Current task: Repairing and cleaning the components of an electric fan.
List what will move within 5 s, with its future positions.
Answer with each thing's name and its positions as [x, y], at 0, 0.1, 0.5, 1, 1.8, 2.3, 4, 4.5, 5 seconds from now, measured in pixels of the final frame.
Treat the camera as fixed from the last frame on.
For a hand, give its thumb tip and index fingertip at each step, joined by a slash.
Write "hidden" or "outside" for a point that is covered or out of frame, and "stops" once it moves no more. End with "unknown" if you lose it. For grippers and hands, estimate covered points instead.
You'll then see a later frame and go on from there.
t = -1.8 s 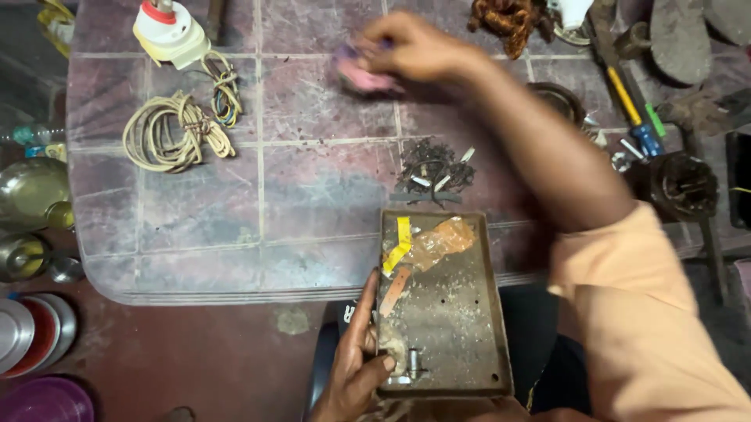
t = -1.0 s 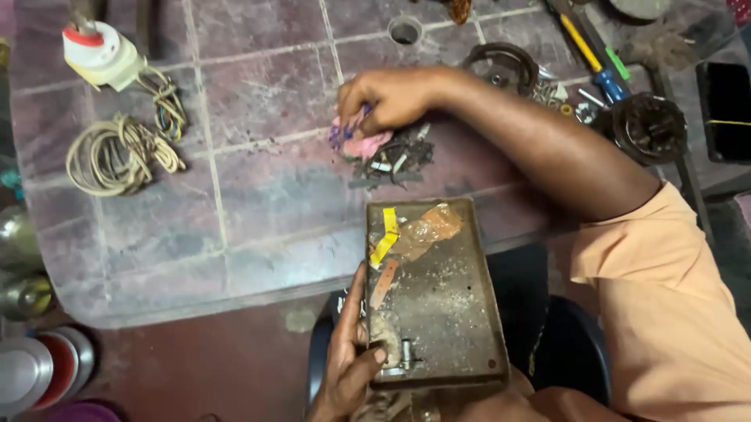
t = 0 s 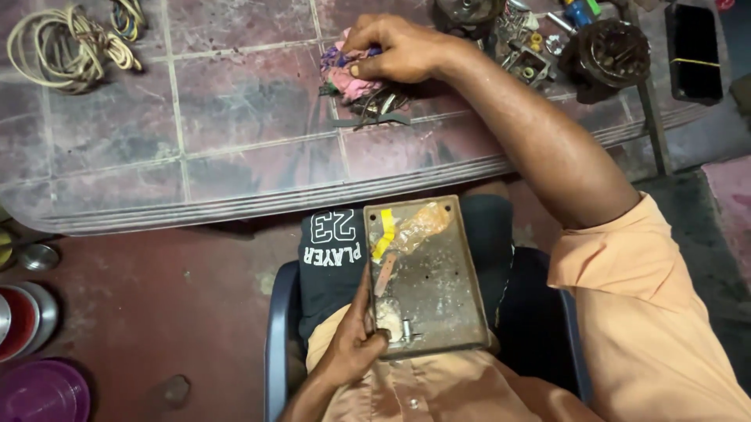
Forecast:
pink and purple cloth rag: [349, 70] [352, 73] [367, 100] [399, 166] [325, 90] [433, 175] outside outside outside
rusty rectangular metal tray: [425, 275] [421, 273] [418, 250] [430, 251] [425, 249] [420, 248] [284, 170] [193, 169] [50, 37]
pile of dark wire scraps and debris: [375, 105] [381, 108] [380, 143] [414, 216] [416, 223] [411, 225] [266, 145] [175, 125] outside
flat dark grey strip: [370, 121] [374, 123] [378, 150] [374, 187] [369, 238] hidden [180, 171] [85, 172] outside
small white plastic tube: hidden hidden hidden hidden [461, 207] hidden [361, 139] [258, 125] [173, 3]
left hand: [378, 335]/[367, 261] [381, 331]/[363, 260] [415, 303]/[362, 245] [421, 302]/[370, 245] [409, 300]/[364, 243] [406, 295]/[360, 243] [252, 271]/[216, 186] [164, 246]/[124, 187] outside
right hand: [354, 76]/[344, 57] [360, 79]/[347, 59] [372, 108]/[368, 87] [406, 181]/[395, 161] [334, 93]/[332, 79] [447, 193]/[429, 173] outside unknown

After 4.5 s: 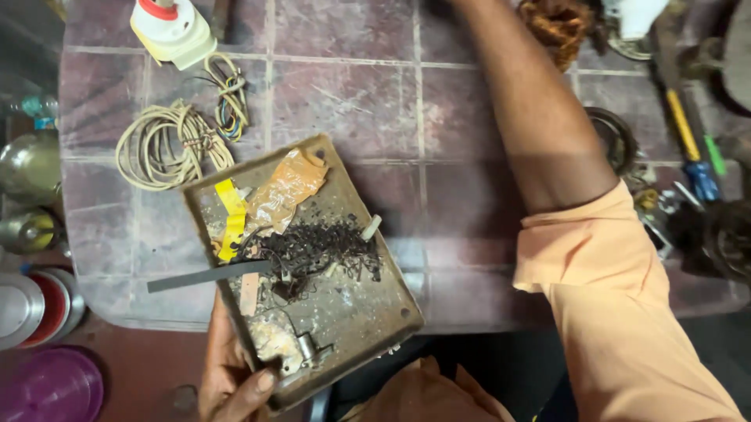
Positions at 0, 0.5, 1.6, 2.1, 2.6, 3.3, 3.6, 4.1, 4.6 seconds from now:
pink and purple cloth rag: [409, 44] [344, 13] [452, 5] [402, 109] [424, 79] [457, 36] [417, 55] [475, 173] [445, 182]
rusty rectangular metal tray: [303, 270] [209, 149] [207, 147] [202, 139] [272, 146] [324, 147] [322, 145] [327, 131] [334, 143]
pile of dark wire scraps and debris: [311, 252] [226, 137] [223, 127] [219, 120] [286, 132] [332, 139] [333, 138] [334, 129] [342, 141]
flat dark grey strip: [211, 275] [81, 152] [98, 136] [81, 122] [156, 121] [242, 121] [249, 119] [255, 112] [265, 128]
small white plastic tube: [371, 227] [319, 107] [295, 97] [291, 92] [354, 114] [385, 128] [385, 133] [383, 123] [384, 127]
left hand: [277, 370]/[233, 273] [151, 300]/[141, 206] [128, 248]/[139, 164] [115, 235]/[132, 161] [184, 232]/[192, 146] [265, 204]/[259, 153] [274, 201]/[263, 147] [280, 202]/[257, 151] [275, 218]/[250, 176]

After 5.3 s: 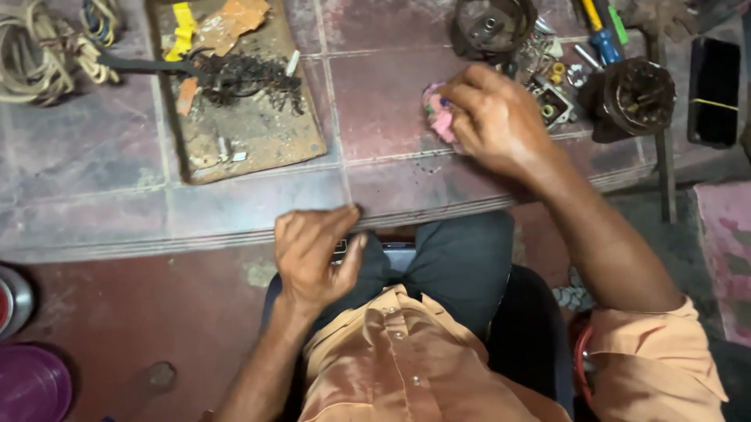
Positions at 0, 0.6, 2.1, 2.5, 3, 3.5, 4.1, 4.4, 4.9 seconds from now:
pink and purple cloth rag: [442, 114] [403, 165] [372, 222] [392, 252] [335, 144] outside outside outside outside
left hand: [362, 232]/[355, 213] [391, 199]/[421, 188] [392, 213]/[407, 213] [389, 227]/[422, 221] [309, 147]/[337, 131] [254, 29]/[242, 1] outside outside [140, 31]/[164, 18]
right hand: [460, 111]/[444, 93] [414, 169]/[401, 144] [365, 260]/[353, 242] [401, 265]/[386, 249] [340, 187]/[323, 157] outside outside [224, 4]/outside outside

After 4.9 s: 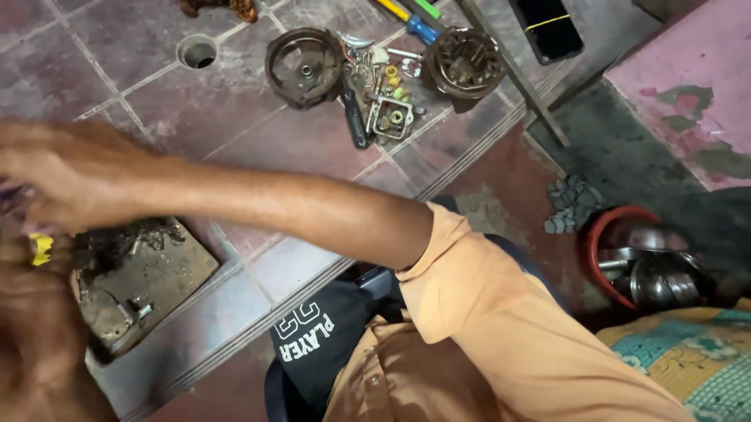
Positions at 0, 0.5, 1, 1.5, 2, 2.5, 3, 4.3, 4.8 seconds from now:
pink and purple cloth rag: [14, 205] [0, 211] outside [32, 141] outside outside outside [130, 97] [166, 73]
rusty rectangular metal tray: [117, 264] [117, 264] [117, 264] [117, 264] [117, 264] [117, 264] [117, 264] [117, 264] [90, 224]
pile of dark wire scraps and debris: [123, 244] [123, 244] [123, 244] [123, 244] [123, 244] [123, 244] [123, 244] [123, 244] [83, 225]
flat dark grey strip: [14, 270] [14, 270] [14, 270] [14, 270] [14, 270] [14, 270] [14, 270] [14, 270] [11, 243]
left hand: outside/[5, 234] outside outside [0, 201]/[4, 212] outside outside outside [167, 318]/[107, 312] [123, 320]/[84, 336]
right hand: outside outside [43, 234]/outside [50, 135]/[13, 62] [5, 109]/outside [42, 91]/[47, 72] [16, 110]/[6, 115] [147, 112]/[120, 93] [177, 87]/[148, 62]

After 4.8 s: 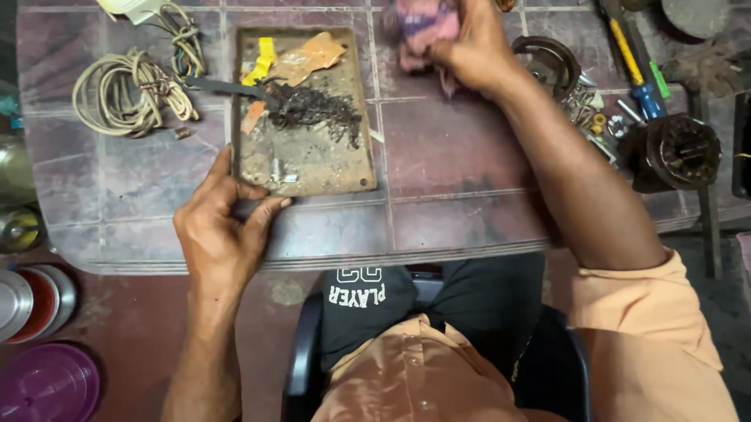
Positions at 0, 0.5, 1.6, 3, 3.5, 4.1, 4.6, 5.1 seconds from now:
pink and purple cloth rag: [425, 33] [347, 107] [456, 99] [367, 211] [428, 263] [461, 198] [417, 237] [380, 47]
rusty rectangular metal tray: [303, 111] [279, 22] [317, 49] [327, 87] stops
pile of dark wire scraps and debris: [312, 110] hidden [324, 44] [333, 79] stops
flat dark grey strip: [229, 88] hidden [244, 20] [273, 83] stops
left hand: [280, 198]/[252, 192] [244, 58]/[202, 46] [300, 123]/[267, 116] [400, 269]/[429, 282] [416, 239]/[452, 229] [435, 246]/[464, 238] [411, 257]/[412, 248] [301, 6]/outside
right hand: [424, 48]/[419, 17] [353, 103]/[333, 83] [450, 119]/[436, 106] [390, 241]/[358, 231] [440, 302]/[422, 285] [469, 225]/[452, 196] [420, 263]/[413, 235] outside/[369, 27]

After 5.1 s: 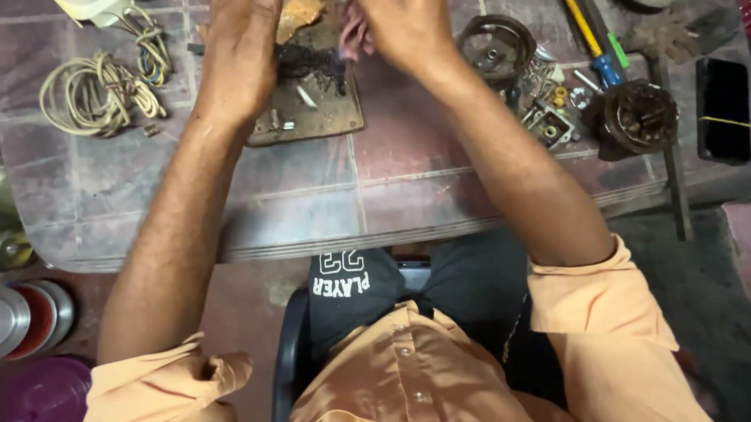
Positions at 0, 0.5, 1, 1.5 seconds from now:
pink and purple cloth rag: [356, 32] outside outside outside
right hand: outside/[344, 13] outside [280, 2]/outside outside

